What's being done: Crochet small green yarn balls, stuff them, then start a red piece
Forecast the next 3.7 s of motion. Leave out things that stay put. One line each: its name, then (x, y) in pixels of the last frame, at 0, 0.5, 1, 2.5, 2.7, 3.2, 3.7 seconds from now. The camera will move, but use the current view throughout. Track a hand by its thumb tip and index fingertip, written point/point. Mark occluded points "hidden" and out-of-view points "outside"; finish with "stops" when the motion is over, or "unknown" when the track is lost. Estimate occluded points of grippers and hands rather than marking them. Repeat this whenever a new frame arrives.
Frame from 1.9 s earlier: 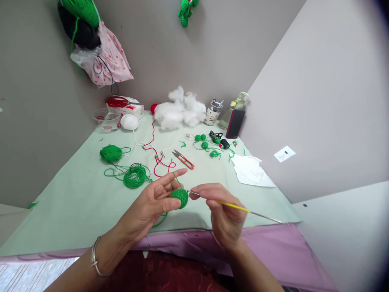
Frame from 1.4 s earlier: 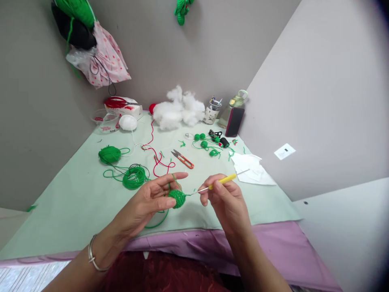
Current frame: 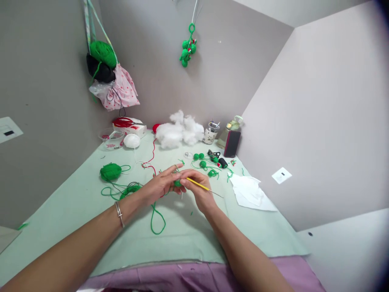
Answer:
left hand: (183, 172)/(185, 165) (188, 180)/(189, 167) (187, 180)/(187, 168) (186, 180)/(184, 178) (186, 179)/(181, 168) (183, 177)/(182, 163) (186, 183)/(186, 168)
right hand: (181, 180)/(183, 180) (181, 176)/(183, 176) (179, 177)/(181, 176) (179, 178)/(178, 177) (181, 174)/(181, 171) (187, 171)/(185, 166) (190, 170)/(184, 165)

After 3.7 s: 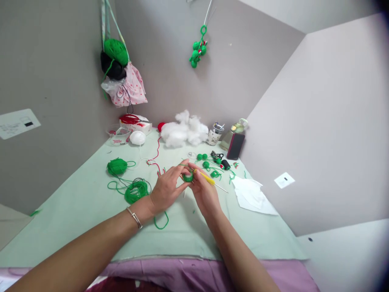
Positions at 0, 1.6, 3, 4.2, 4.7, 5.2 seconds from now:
yellow-handled crochet hook: (208, 179) (229, 204) (228, 226) (234, 223) (242, 206) (219, 266)
small green crochet ball in progress: (188, 176) (210, 211) (200, 205) (192, 209) stops
left hand: (191, 182)/(192, 167) (141, 163)/(136, 163) (198, 211)/(192, 179) (194, 211)/(183, 168) stops
right hand: (196, 169)/(190, 164) (219, 202)/(213, 201) (208, 204)/(206, 201) (209, 211)/(203, 207) (226, 206)/(213, 209) (200, 223)/(193, 215)

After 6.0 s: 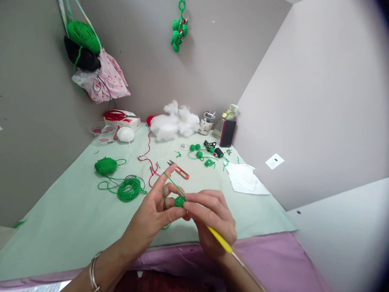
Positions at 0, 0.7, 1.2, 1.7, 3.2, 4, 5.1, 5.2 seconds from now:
yellow-handled crochet hook: (219, 239) (226, 218) (207, 261) (216, 251) (191, 202) (198, 201) (213, 221) (214, 221)
small green crochet ball in progress: (180, 202) (179, 204) (178, 206) (176, 205) (178, 223) (189, 235) (178, 198) (179, 199)
left hand: (186, 206)/(171, 162) (184, 204)/(167, 163) (183, 209)/(160, 167) (182, 206)/(161, 165) (160, 173)/(166, 166) (181, 184)/(165, 207) (178, 196)/(178, 170) (179, 199)/(175, 168)
right hand: (192, 209)/(183, 205) (195, 206)/(189, 202) (185, 228)/(179, 223) (194, 223)/(182, 219) (181, 210)/(177, 216) (192, 218)/(188, 225) (187, 199)/(178, 200) (189, 200)/(181, 200)

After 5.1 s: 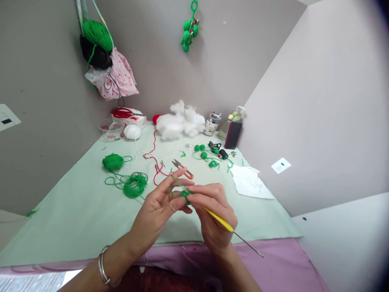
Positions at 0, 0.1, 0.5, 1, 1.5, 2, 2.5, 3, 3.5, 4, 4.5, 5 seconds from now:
yellow-handled crochet hook: (221, 221) (222, 221) (225, 213) (231, 205) (230, 211) (215, 190) (215, 255) (210, 188) (226, 220) (227, 197) (235, 208) (231, 203)
small green crochet ball in progress: (185, 197) (187, 198) (188, 204) (182, 200) (181, 199) (178, 204) (182, 200) (180, 202) (182, 197) (185, 201) (184, 200) (184, 204)
left hand: (185, 195)/(186, 169) (187, 197)/(183, 167) (192, 202)/(190, 173) (183, 196)/(185, 170) (181, 191)/(189, 174) (177, 190)/(192, 182) (180, 189)/(190, 179) (180, 190)/(192, 181) (184, 195)/(181, 173) (189, 200)/(189, 174) (190, 200)/(189, 176) (190, 204)/(190, 177)
right hand: (195, 198)/(186, 199) (196, 199)/(189, 198) (196, 201)/(193, 198) (209, 201)/(200, 199) (203, 200)/(194, 198) (206, 188)/(196, 194) (191, 218)/(189, 211) (204, 186)/(196, 190) (200, 203)/(191, 199) (211, 196)/(203, 197) (209, 203)/(200, 202) (213, 204)/(204, 205)

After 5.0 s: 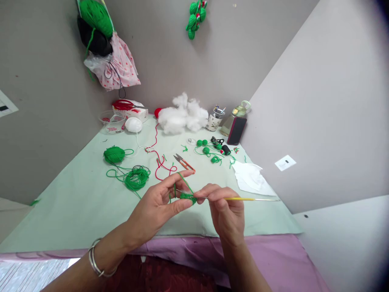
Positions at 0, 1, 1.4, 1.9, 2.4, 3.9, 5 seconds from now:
yellow-handled crochet hook: (237, 199) (213, 251) (239, 219) (232, 193) (231, 190) (230, 212) (208, 247)
small green crochet ball in progress: (188, 198) (190, 200) (188, 202) (187, 199) (187, 204) (186, 208) (190, 201)
left hand: (194, 198)/(193, 172) (192, 194)/(195, 175) (196, 204)/(193, 169) (191, 201)/(193, 171) (189, 202)/(199, 179) (191, 213)/(200, 189) (193, 200)/(189, 176)
right hand: (218, 199)/(209, 200) (193, 212)/(184, 211) (209, 205)/(202, 203) (216, 192)/(208, 194) (220, 191)/(214, 197) (203, 211)/(193, 216) (197, 212)/(189, 206)

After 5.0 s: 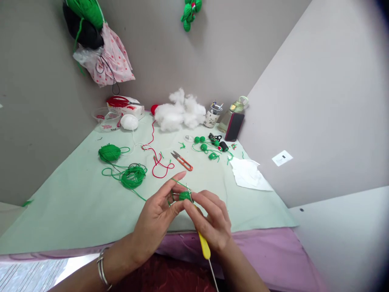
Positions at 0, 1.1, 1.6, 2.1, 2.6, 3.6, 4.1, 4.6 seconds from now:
yellow-handled crochet hook: (204, 243) (232, 198) (231, 198) (226, 206) (227, 195) (225, 200) (218, 191) (220, 185)
small green crochet ball in progress: (186, 198) (178, 206) (176, 208) (184, 204) (183, 206) (186, 203) (186, 205) (182, 205)
left hand: (189, 196)/(186, 173) (181, 215)/(194, 185) (177, 201)/(195, 191) (191, 213)/(190, 178) (190, 213)/(191, 179) (187, 207)/(188, 175) (190, 210)/(191, 179) (187, 211)/(187, 173)
right hand: (193, 209)/(184, 203) (212, 198)/(205, 201) (213, 200)/(206, 202) (201, 201)/(194, 200) (210, 199)/(200, 204) (204, 198)/(196, 198) (203, 189)/(196, 193) (207, 190)/(198, 195)

